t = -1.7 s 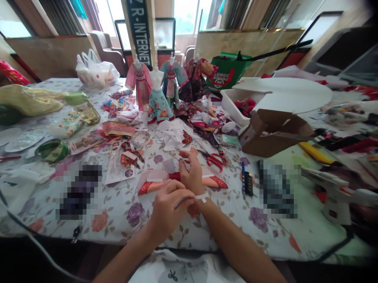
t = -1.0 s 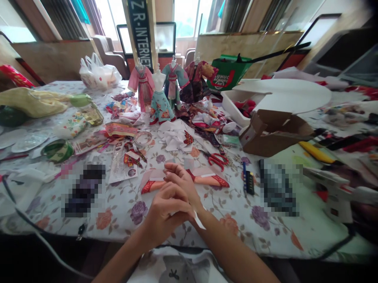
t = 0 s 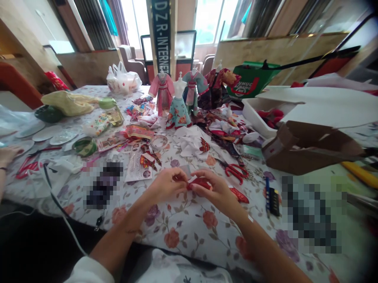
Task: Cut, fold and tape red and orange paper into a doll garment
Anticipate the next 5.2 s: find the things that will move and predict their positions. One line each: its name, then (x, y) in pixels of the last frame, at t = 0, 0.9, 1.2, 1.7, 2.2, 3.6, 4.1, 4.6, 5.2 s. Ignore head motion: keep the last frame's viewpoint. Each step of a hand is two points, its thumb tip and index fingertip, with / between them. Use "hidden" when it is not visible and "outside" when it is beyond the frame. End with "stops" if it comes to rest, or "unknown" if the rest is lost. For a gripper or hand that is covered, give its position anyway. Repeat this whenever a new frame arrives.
red and orange paper doll garment: (200, 186) (200, 186) (199, 183) (203, 181) (199, 192) (192, 174) (194, 170) stops
narrow white tape strip: (192, 179) (207, 174) hidden hidden hidden (202, 185) (197, 182) stops
left hand: (187, 185)/(187, 185) (178, 172)/(178, 170) (192, 188)/(191, 180) (193, 183)/(193, 177) (185, 200)/(191, 197) (187, 199)/(195, 181) (190, 197)/(197, 179) stops
right hand: (194, 184)/(192, 178) (205, 175)/(208, 164) (200, 182)/(205, 163) (196, 189)/(201, 163) (210, 196)/(197, 171) (201, 172)/(205, 180) (195, 185)/(197, 187) (193, 183)/(196, 188) (192, 183)/(195, 189)

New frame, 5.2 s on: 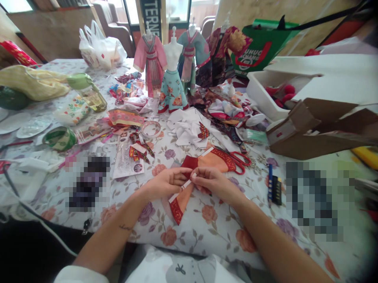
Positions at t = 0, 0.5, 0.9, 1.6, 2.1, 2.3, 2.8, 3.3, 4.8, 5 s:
left hand: (187, 193)/(195, 172) (186, 194)/(195, 171) (187, 192)/(194, 171) (187, 189)/(192, 169) (187, 184)/(190, 167) (188, 184)/(190, 167) (189, 183)/(190, 168) (187, 181)/(189, 166) stops
right hand: (190, 177)/(194, 182) (189, 177)/(192, 182) (189, 177)/(192, 181) (189, 178)/(192, 181) (190, 179)/(191, 181) (190, 179)/(191, 183) (194, 181)/(188, 178) (195, 181)/(189, 168) (194, 180)/(191, 179) (193, 184)/(188, 179)

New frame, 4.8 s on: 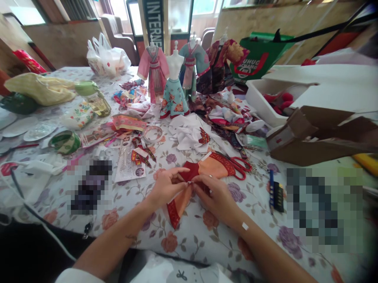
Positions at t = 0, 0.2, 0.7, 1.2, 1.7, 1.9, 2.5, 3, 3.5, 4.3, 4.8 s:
red-handled scissors: (235, 164) (235, 164) (235, 164) (235, 164) (235, 164) (235, 164) (238, 163) (245, 164) (214, 214) (207, 211) (205, 209)
narrow white tape strip: (190, 183) (188, 183) (187, 182) (187, 181) (187, 181) (186, 183) (184, 180) (180, 181) (181, 181) (183, 182) (184, 184)
left hand: (189, 185)/(190, 171) (188, 184)/(190, 171) (187, 182)/(183, 173) (189, 183)/(186, 183) (189, 185)/(191, 186) (188, 186)/(190, 188) (183, 184)/(187, 185) (179, 183)/(182, 182) (181, 184)/(182, 182) (182, 185)/(183, 184) (183, 187)/(184, 185)
right hand: (195, 184)/(192, 184) (194, 189)/(189, 183) (191, 197)/(187, 182) (190, 200)/(188, 181) (191, 200)/(188, 182) (195, 199)/(188, 185) (243, 168)/(241, 162) (244, 168)/(243, 166) (221, 211)/(210, 229) (202, 199)/(200, 222) (201, 198)/(199, 220)

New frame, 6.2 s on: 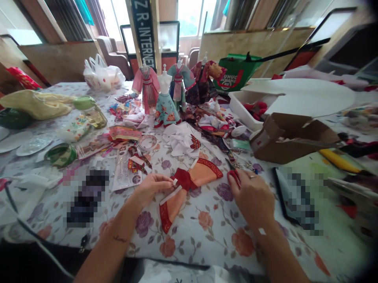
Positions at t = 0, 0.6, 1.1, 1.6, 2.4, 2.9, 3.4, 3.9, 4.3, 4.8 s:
roll of white tape: (148, 144) (148, 144) (148, 144) (148, 144) (148, 144) (147, 141) (196, 175) (194, 171) (196, 172) (193, 177)
narrow white tape strip: (175, 182) (168, 174) (209, 207) (224, 210) (251, 216) stops
left hand: (173, 184)/(174, 183) (169, 175)/(169, 175) (198, 212)/(203, 210) (210, 215)/(217, 206) (157, 200)/(166, 187) (156, 145)/(156, 146) (186, 179)/(186, 179) (179, 170)/(180, 173) (184, 179)/(181, 180) (181, 178)/(180, 180)
right hand: (226, 177)/(230, 171) (194, 194)/(190, 182) (176, 175)/(172, 176) (185, 174)/(182, 173) (212, 185)/(206, 178) (194, 173)/(192, 172) (210, 171)/(199, 163) (201, 182)/(200, 184) (200, 178)/(202, 183) (199, 181)/(197, 184)

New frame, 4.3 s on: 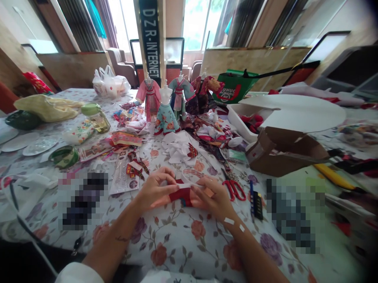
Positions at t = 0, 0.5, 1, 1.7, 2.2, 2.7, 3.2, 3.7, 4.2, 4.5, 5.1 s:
red-handled scissors: (232, 185) (232, 185) (230, 185) (185, 197) (187, 192) (188, 196) (200, 185) (201, 177) (204, 180) (193, 192) (194, 189)
roll of white tape: (190, 180) (187, 185) (177, 163) (180, 162) (186, 167) (187, 168) (150, 145) (148, 152) stops
short white tape piece: hidden hidden hidden hidden hidden hidden (163, 157) (187, 166) (191, 186) (182, 188) (181, 187)
left hand: (178, 186)/(176, 187) (175, 185)/(174, 187) (162, 170)/(162, 169) (165, 170)/(163, 170) (169, 175)/(168, 176) (170, 177)/(170, 178) (161, 162)/(159, 161) (181, 184)/(185, 174) (187, 193)/(192, 186) (181, 185)/(180, 187) (183, 189)/(180, 190)
right hand: (194, 186)/(196, 191) (192, 189)/(191, 191) (228, 188)/(233, 191) (183, 194)/(178, 208) (184, 186)/(178, 199) (185, 187)/(184, 205) (195, 179)/(194, 192) (191, 176)/(191, 182) (193, 180)/(195, 185) (183, 195)/(187, 197) (183, 193)/(186, 196)

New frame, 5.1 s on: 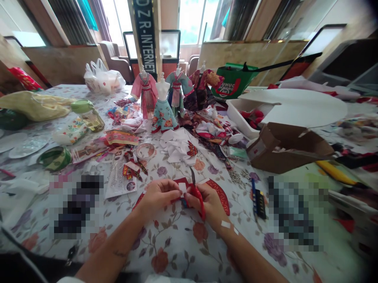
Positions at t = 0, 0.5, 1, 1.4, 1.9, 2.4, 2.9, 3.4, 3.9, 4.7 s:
red-handled scissors: (195, 191) (188, 199) (183, 202) stops
short white tape piece: (182, 189) (168, 178) (171, 177) (171, 177) (170, 177) (170, 176) (170, 177) (172, 179) stops
left hand: (184, 191)/(180, 193) (168, 176)/(164, 176) (172, 181)/(169, 180) (172, 182)/(169, 180) (172, 181)/(169, 180) (173, 181)/(169, 180) (173, 181)/(169, 180) (169, 176)/(168, 176) stops
right hand: (184, 195)/(187, 198) (180, 197)/(181, 208) (173, 201)/(186, 210) (172, 201)/(185, 211) (173, 202)/(184, 212) stops

